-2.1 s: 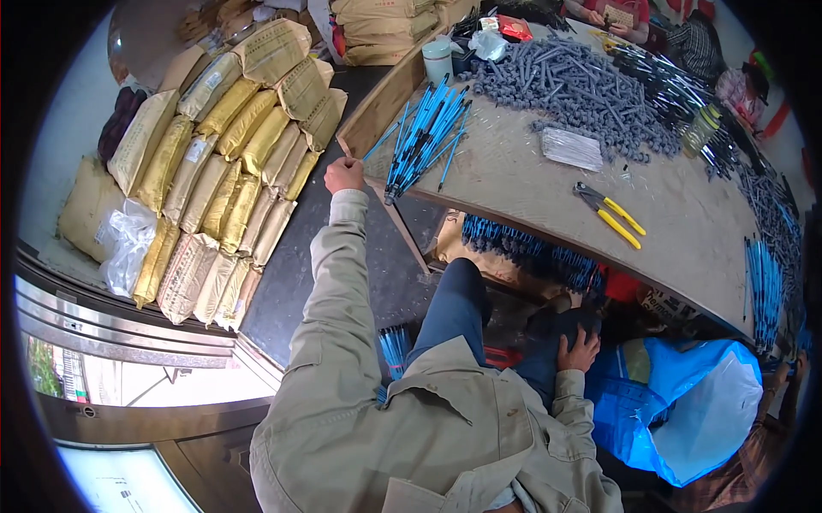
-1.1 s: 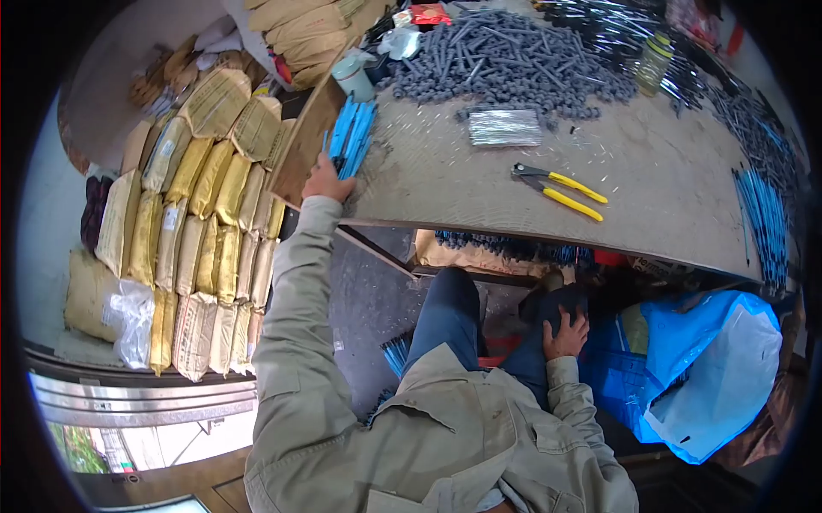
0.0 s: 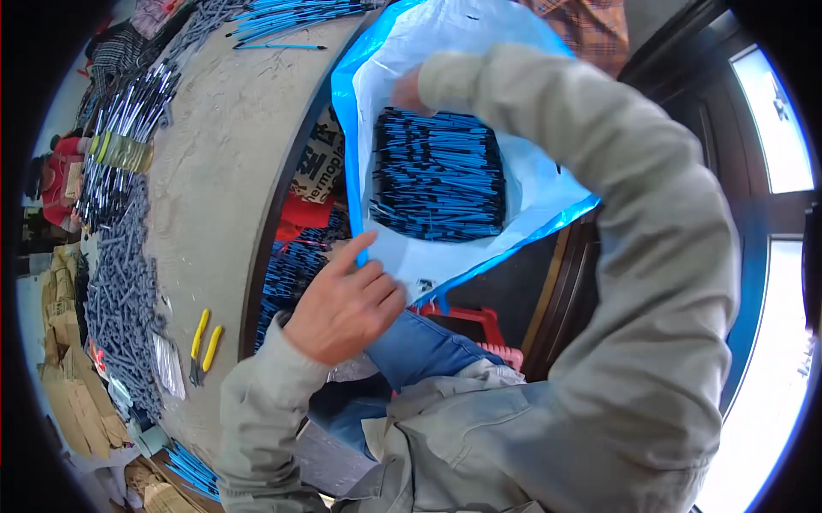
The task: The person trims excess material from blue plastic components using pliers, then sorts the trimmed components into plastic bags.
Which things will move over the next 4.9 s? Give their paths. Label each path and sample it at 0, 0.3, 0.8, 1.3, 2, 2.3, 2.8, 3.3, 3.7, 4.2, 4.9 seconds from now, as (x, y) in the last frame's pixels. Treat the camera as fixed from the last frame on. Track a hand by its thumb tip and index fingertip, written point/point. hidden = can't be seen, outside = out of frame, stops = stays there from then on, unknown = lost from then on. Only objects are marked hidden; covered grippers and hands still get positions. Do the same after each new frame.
blue woven sack: (456, 160) (441, 136) (412, 140) (404, 145) (392, 138) (395, 142) (407, 178) (378, 255) stops
bundle of black-tipped blue rods: hidden hidden hidden hidden (455, 157) (453, 150) (434, 113) hidden hidden (148, 231) (186, 238)
left hand: (376, 303)/(391, 293) (352, 277)/(358, 263) (340, 256)/(344, 247) (349, 261)/(349, 250) (345, 266)/(345, 253) (345, 272)/(346, 257) (361, 277)/(356, 262) (296, 279)/(279, 220) (110, 386)/(75, 272) (155, 261)/(174, 214) (182, 251)/(180, 251)
right hand: (421, 102)/(418, 100) (445, 146)/(438, 123) (433, 156)/(428, 119) (434, 171)/(428, 144) (434, 171)/(428, 149) (435, 173)/(427, 153) (464, 127)/(441, 96) unknown

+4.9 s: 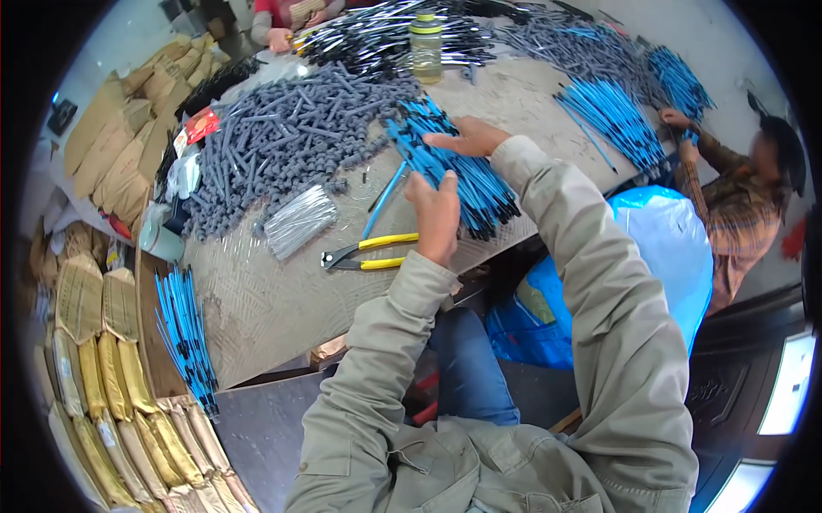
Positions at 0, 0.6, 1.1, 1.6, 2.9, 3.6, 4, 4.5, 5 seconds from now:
blue woven sack: (565, 295) (639, 308) (623, 292) (616, 297) (599, 300) (616, 289) (653, 260) (635, 288) (601, 294)
small handful of blue rods: hidden hidden hidden (587, 291) (581, 282) (618, 194) (495, 163) (487, 147) (487, 147)
left hand: (453, 174)/(427, 166) (573, 339)/(588, 339) (566, 340)/(577, 336) (568, 337)/(577, 331) (557, 343)/(565, 338) (558, 348)/(566, 343) (555, 351)/(556, 349) (566, 334)/(585, 329) (572, 335)/(580, 333)
right hand: (426, 141)/(446, 131) (643, 265)/(644, 262) (614, 329)/(615, 320) (582, 294)/(595, 292) (577, 298)/(584, 285) (606, 190)/(595, 189) (464, 130)/(485, 125) (602, 310)/(608, 303) (555, 326)/(571, 293)

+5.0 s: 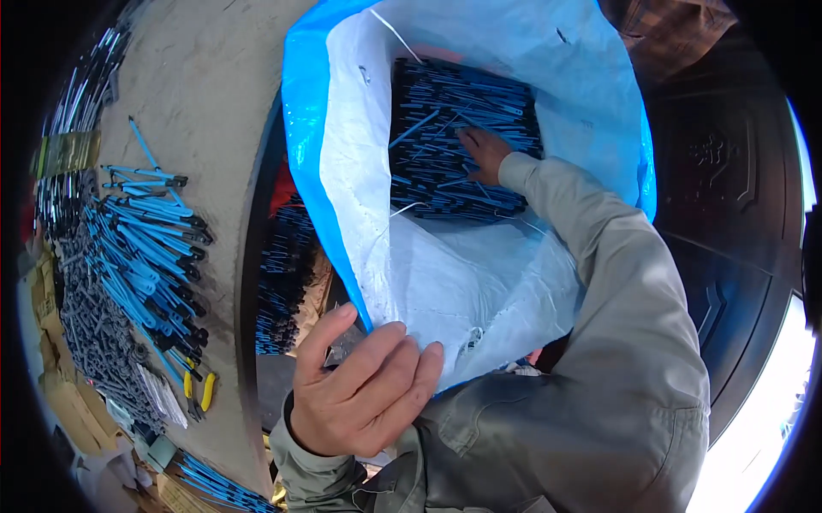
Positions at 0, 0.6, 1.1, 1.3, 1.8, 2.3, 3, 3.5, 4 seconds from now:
blue woven sack: (462, 186) (464, 194) (465, 200) (471, 199) (472, 191) (464, 188) (456, 186) (460, 173) (481, 211)
single blue rod with black tip: hidden (452, 174) (474, 136) (497, 120) hidden hidden hidden hidden hidden
bundle of black-tipped blue rods: hidden hidden hidden hidden hidden hidden hidden (479, 145) (501, 113)
right hand: (469, 181)/(460, 130) (440, 188)/(439, 177) (509, 77)/(477, 72) (510, 49)/(489, 40) (437, 146)/(437, 113) (475, 167)/(471, 114) (470, 180)/(465, 143) (467, 171)/(463, 142) (514, 167)/(529, 120)

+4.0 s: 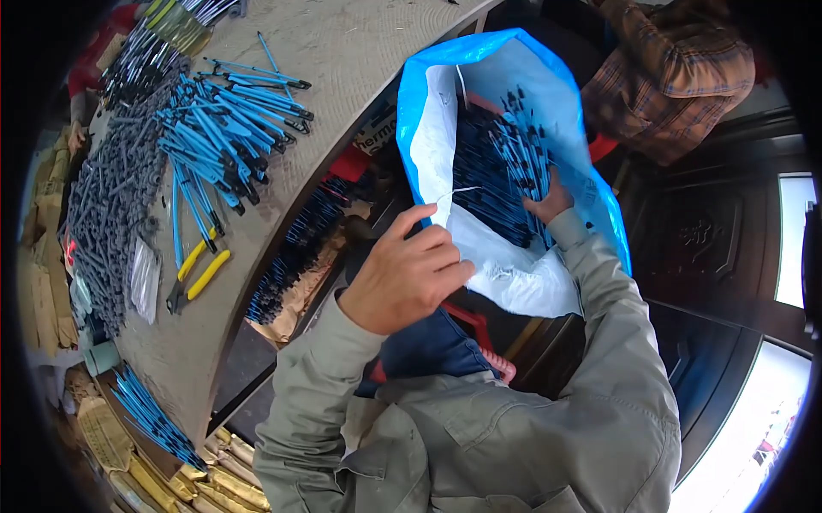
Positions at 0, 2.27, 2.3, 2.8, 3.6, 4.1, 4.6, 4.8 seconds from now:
blue woven sack: (507, 177) (432, 223) (432, 223) (542, 184) (501, 177) (484, 175) (486, 182) (494, 185)
bundle of black-tipped blue rods: (524, 160) (202, 140) stops
left hand: (449, 277)/(465, 271) (144, 189)/(120, 206) (133, 203)/(102, 223) (451, 290)/(469, 283) (460, 290)/(461, 296) (455, 295)/(455, 300) (449, 296)/(455, 295) (450, 295)/(458, 292)
right hand: (525, 201)/(545, 167) (183, 29)/(210, 33) outside/(244, 3) (520, 184)/(521, 179) (462, 229)/(462, 205) (455, 225)/(453, 206) (455, 234)/(454, 212) (471, 233)/(475, 205)

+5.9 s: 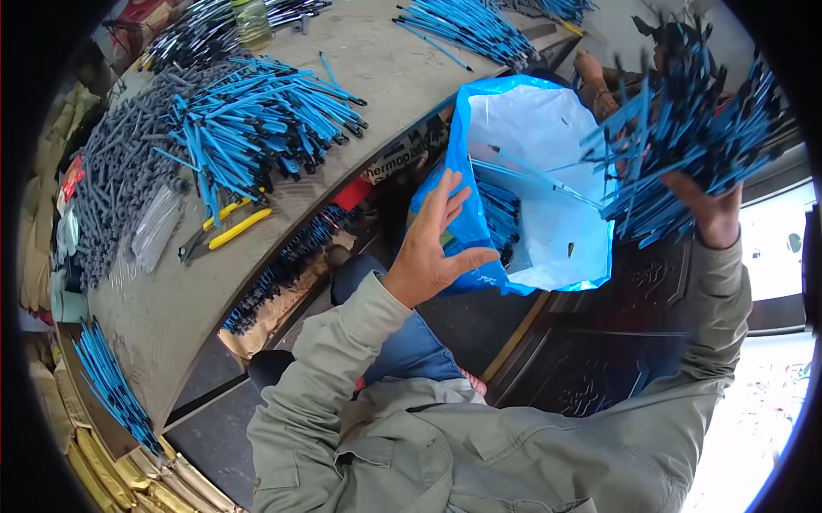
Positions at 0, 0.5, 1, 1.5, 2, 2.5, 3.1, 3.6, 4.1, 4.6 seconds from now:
large bundle of blue rods: (681, 147) (748, 76) (396, 14) (324, 73) stops
single blue rod with black tip: hidden hidden hidden hidden (397, 38) (402, 58) outside hidden hidden hidden
single blue rod with black tip: hidden hidden hidden (391, 129) (391, 129) (391, 129) (391, 129) (386, 126) (382, 123) (458, 163)
left hand: (495, 262)/(452, 173) (538, 117)/(504, 80) outside (266, 39)/(269, 46) (286, 77)/(276, 53) (218, 308)/(175, 278) (251, 279)/(211, 247) (255, 300)/(221, 252) (246, 294)/(199, 245) (326, 186)/(319, 126)

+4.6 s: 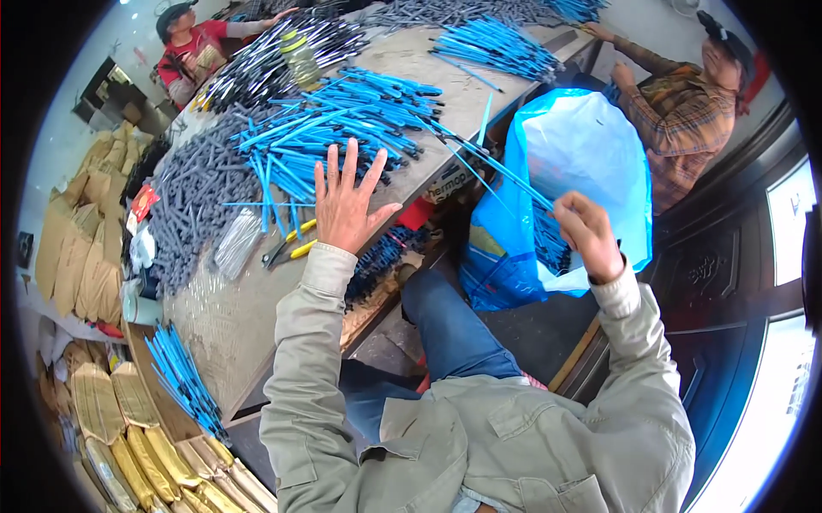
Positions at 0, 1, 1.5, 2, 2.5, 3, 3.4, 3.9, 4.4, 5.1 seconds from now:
small handful of blue rods: hidden hidden (534, 234) (530, 205) (582, 128) (380, 103) hidden hidden hidden hidden
left hand: (393, 202)/(383, 152) (420, 213)/(438, 195) (417, 217)/(427, 201) (421, 218)/(430, 202) (427, 221)/(428, 213) (432, 222)/(435, 213) (424, 209)/(428, 200) (421, 223)/(428, 206) (414, 228)/(419, 210) unknown
right hand: (558, 210)/(555, 215) (558, 190)/(555, 189) (535, 249)/(537, 241) (541, 228)/(541, 221) (573, 135)/(571, 123) (366, 92)/(346, 97) (544, 168)/(531, 159) (527, 221)/(530, 190) (530, 226)/(534, 196) (535, 235)/(536, 207)

